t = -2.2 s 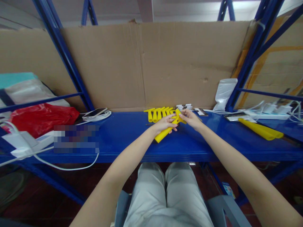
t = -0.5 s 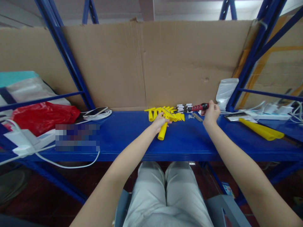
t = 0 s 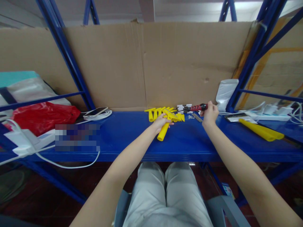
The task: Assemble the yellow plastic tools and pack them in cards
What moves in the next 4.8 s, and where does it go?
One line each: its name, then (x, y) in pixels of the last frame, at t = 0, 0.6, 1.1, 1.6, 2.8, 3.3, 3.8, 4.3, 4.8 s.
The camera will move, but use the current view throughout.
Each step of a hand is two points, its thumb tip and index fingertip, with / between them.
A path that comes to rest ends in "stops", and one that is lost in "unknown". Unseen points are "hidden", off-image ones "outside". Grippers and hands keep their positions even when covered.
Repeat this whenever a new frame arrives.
red and black screwdriver: (195, 108) (194, 109) (194, 109) (194, 109) (195, 111) (194, 109) (194, 108) (188, 107) (186, 106)
left hand: (172, 121)/(169, 112) (172, 122)/(171, 114) (173, 122)/(171, 114) (171, 124)/(170, 115) (171, 123)/(171, 115) (172, 123)/(170, 114) (172, 122)/(169, 113) (169, 120)/(165, 110) (167, 120)/(163, 110)
right hand: (211, 97)/(207, 105) (211, 98)/(206, 105) (210, 98)/(206, 105) (210, 98)/(206, 105) (206, 100)/(208, 108) (207, 98)/(208, 107) (207, 97)/(207, 104) (199, 101)/(201, 102) (199, 97)/(198, 104)

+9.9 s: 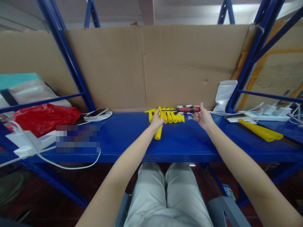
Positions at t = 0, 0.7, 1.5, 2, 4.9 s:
red and black screwdriver: (186, 110) (185, 108) (185, 116) (174, 125) (174, 125)
left hand: (165, 122)/(161, 110) (164, 121)/(161, 110) (165, 121)/(162, 109) (164, 118)/(164, 109) (167, 120)/(171, 119)
right hand: (199, 98)/(194, 107) (194, 101)/(196, 109) (193, 107)/(196, 111) (180, 121)/(185, 123) unknown

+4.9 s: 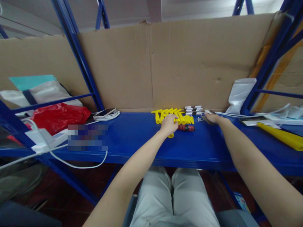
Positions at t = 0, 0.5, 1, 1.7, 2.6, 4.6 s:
yellow plastic scraper: (172, 131) (172, 131) (172, 132) (172, 132) (170, 128) (157, 114)
black and white card sleeve: (210, 114) (211, 115) (216, 118) (217, 113) (180, 114) (185, 114)
left hand: (175, 122)/(179, 120) (175, 122)/(179, 120) (175, 122)/(179, 120) (175, 121)/(179, 118) (167, 119)/(169, 117) (156, 111)/(160, 111)

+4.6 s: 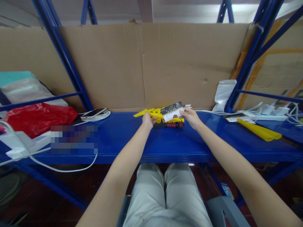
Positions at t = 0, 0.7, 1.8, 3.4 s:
yellow plastic scraper: (149, 113) (175, 124) (179, 127) (252, 127)
black and white card sleeve: (172, 112) (169, 115) (168, 117) (230, 108)
left hand: (147, 110)/(151, 110) (166, 108)/(167, 110) (164, 117)/(163, 113) (161, 115)/(161, 112)
right hand: (177, 110)/(180, 112) (174, 113)/(176, 115) (170, 119)/(173, 115) (236, 115)/(228, 114)

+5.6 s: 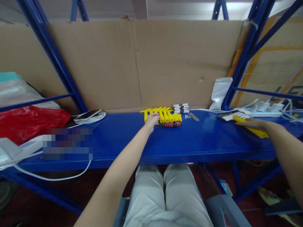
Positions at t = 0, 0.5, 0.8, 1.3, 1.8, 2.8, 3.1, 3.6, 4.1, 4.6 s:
yellow plastic scraper: (146, 115) (146, 115) (146, 115) (146, 115) (145, 115) (176, 111) (176, 117) (164, 119) (162, 120) (162, 120)
left hand: (160, 117)/(160, 114) (160, 117)/(160, 114) (157, 118)/(158, 114) (150, 118)/(147, 115) (148, 120)/(144, 117) (167, 116)/(171, 109) (169, 123)/(172, 115) (167, 121)/(167, 118) (166, 120)/(164, 120) (165, 120)/(163, 120)

